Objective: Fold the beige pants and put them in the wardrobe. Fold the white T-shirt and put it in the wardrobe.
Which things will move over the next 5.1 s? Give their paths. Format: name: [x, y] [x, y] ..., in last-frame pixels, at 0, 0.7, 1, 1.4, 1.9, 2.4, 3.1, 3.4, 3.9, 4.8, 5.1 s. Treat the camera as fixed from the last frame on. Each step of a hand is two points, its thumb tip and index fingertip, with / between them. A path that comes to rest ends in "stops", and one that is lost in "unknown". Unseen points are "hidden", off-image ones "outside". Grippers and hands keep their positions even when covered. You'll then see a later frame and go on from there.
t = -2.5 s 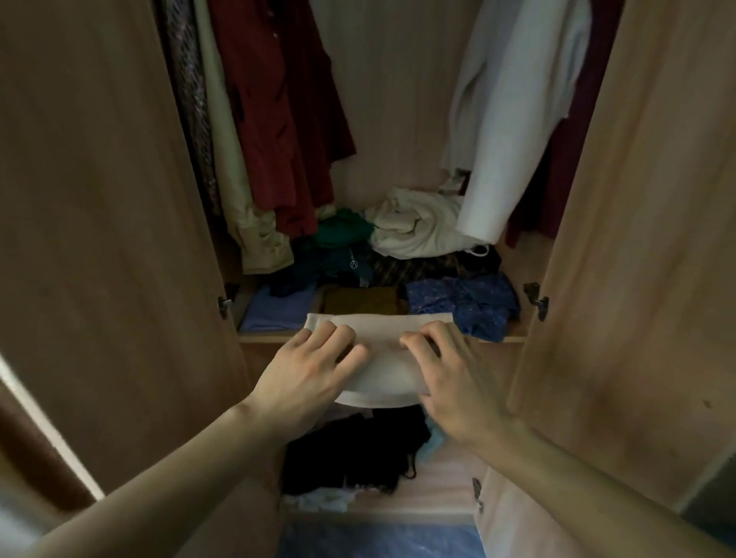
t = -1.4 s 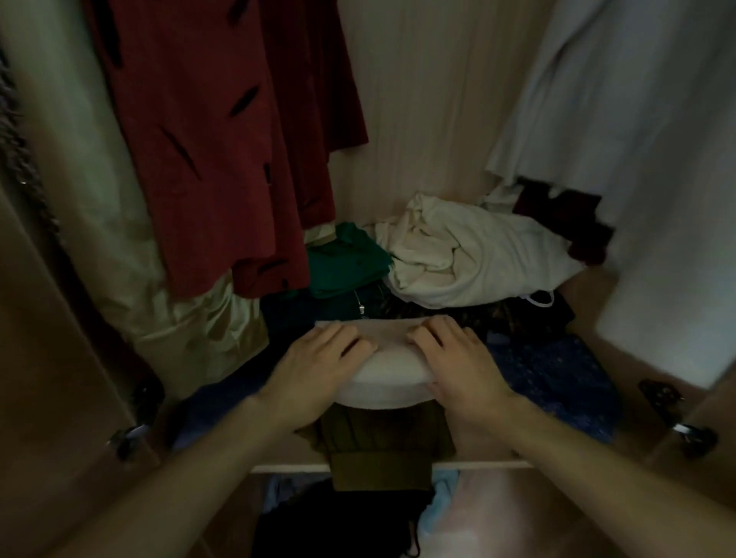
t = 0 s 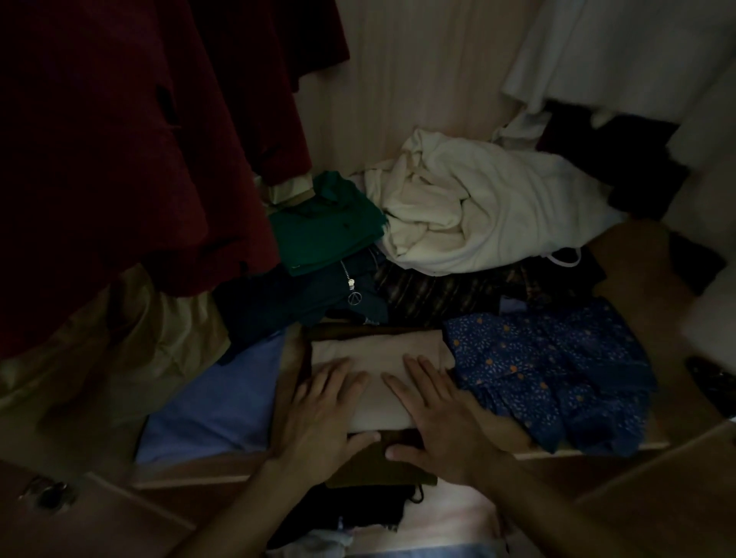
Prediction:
folded beige pants: [377, 377] [389, 361] [384, 364] [384, 364] [384, 364] [384, 364] hidden hidden hidden hidden hidden
left hand: [380, 435]/[363, 381] [374, 403]/[363, 358] [380, 417]/[371, 369] [458, 552]/[428, 450] outside unknown
right hand: [383, 449]/[390, 373] [404, 419]/[411, 358] [443, 462]/[450, 396] outside/[535, 488] outside unknown

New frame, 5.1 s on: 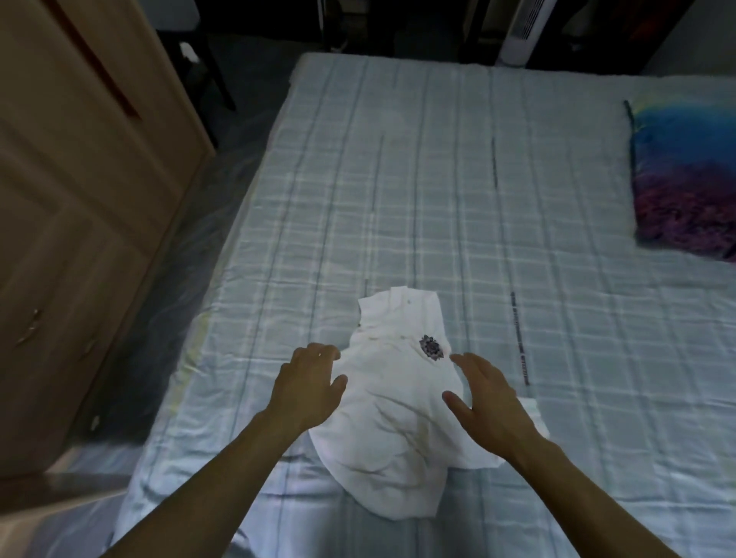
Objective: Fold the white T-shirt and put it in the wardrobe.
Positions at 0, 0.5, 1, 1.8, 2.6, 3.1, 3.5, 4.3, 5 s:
white T-shirt with mandala print: [393, 405] [393, 405] [405, 399] [415, 376] [534, 383] outside hidden outside hidden
left hand: [346, 374]/[338, 354] [381, 348]/[379, 336] [393, 355]/[396, 338] [392, 351]/[392, 340] [544, 297]/[550, 287] outside outside outside outside
right hand: [445, 392]/[454, 353] [453, 367]/[456, 346] [443, 382]/[451, 367] [476, 329]/[471, 332] [631, 263]/[613, 278] outside outside outside outside

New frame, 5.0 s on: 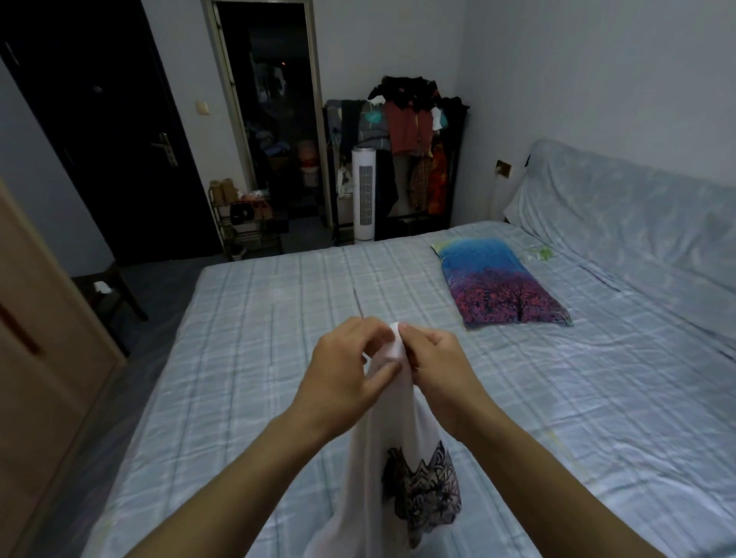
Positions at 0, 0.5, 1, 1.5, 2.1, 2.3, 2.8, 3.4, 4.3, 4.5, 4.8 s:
white T-shirt with mandala print: [389, 454] [386, 445] [381, 450] [377, 467] [368, 475] [368, 461] [399, 353] [414, 374] [378, 381] [375, 386] [379, 376]
left hand: [401, 363]/[396, 345] [386, 322]/[386, 325] [346, 332]/[378, 331] [322, 364]/[332, 365] [329, 382]/[303, 379] [315, 358]/[299, 360] [293, 198]/[283, 192] [296, 231]/[306, 225] [342, 236]/[330, 247] [382, 234]/[366, 250] [368, 261]/[400, 243]
right hand: [397, 325]/[374, 343] [410, 373]/[399, 337] [441, 405]/[446, 405] [446, 399]/[441, 414] [444, 419]/[455, 426] [447, 393]/[459, 395] [474, 182]/[483, 174] [490, 216]/[503, 203] [404, 242]/[413, 255] [378, 233]/[377, 244] [374, 248]/[381, 243]

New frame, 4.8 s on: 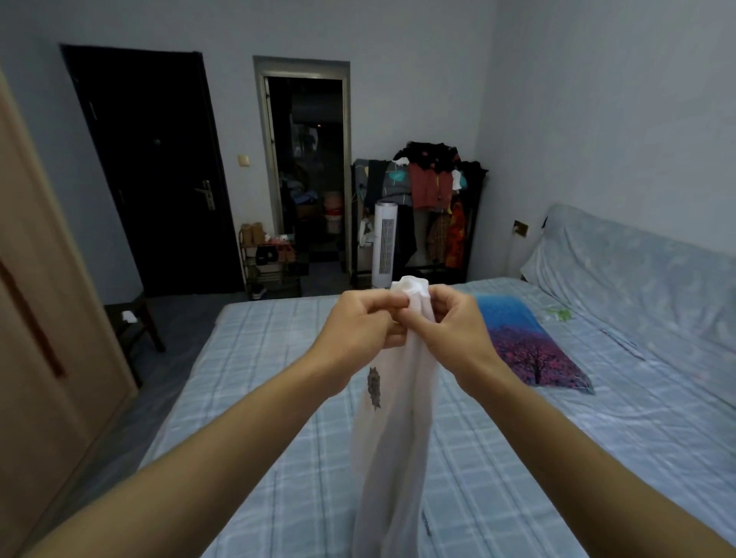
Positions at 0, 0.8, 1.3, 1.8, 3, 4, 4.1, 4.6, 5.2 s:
white T-shirt with mandala print: [394, 431] [396, 460] [378, 450] [356, 440] [336, 457] [333, 353] [334, 363] outside outside
left hand: [390, 319]/[421, 305] [411, 343]/[402, 341] [407, 331]/[391, 329] [384, 318]/[373, 316] [314, 329]/[302, 326] [266, 310]/[274, 299] [259, 336]/[266, 329] outside outside
right hand: [396, 308]/[403, 304] [413, 348]/[406, 322] [416, 411]/[420, 392] [396, 424]/[389, 411] [410, 440]/[416, 452] [406, 318]/[400, 314] [407, 336]/[401, 331] outside outside

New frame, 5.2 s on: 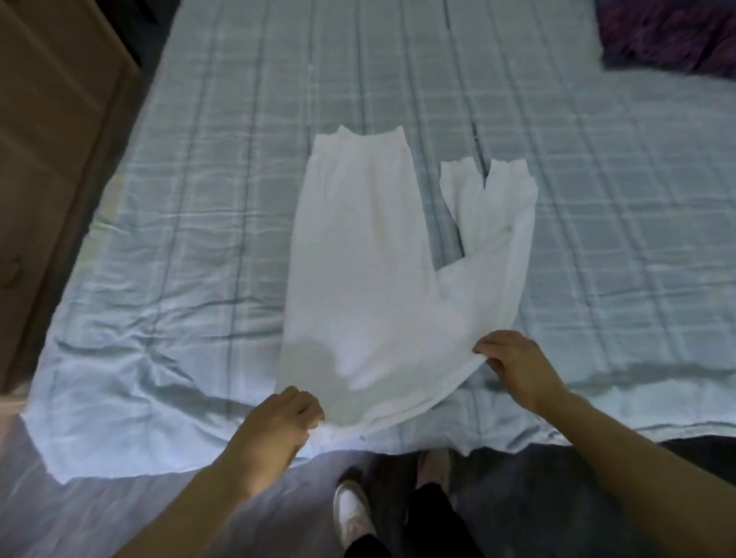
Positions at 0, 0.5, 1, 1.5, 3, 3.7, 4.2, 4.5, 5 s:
white T-shirt with mandala print: [374, 305] [372, 288] [372, 288] [362, 266] [376, 250] [399, 219] [396, 224] [401, 233] [388, 259]
left hand: [289, 471]/[309, 443] [379, 322]/[372, 324] [467, 211]/[463, 205] [480, 198]/[458, 182] [495, 177]/[493, 176] [561, 139]/[549, 162] [550, 160]/[552, 158] [533, 203]/[527, 187] [570, 222]/[575, 209]
right hand: [492, 369]/[483, 356] [474, 292]/[468, 290] [520, 218]/[526, 204] [518, 203]/[533, 198] [538, 182]/[536, 186] [566, 133]/[539, 146] [576, 157]/[561, 160] [619, 176]/[623, 182] [595, 238]/[595, 242]

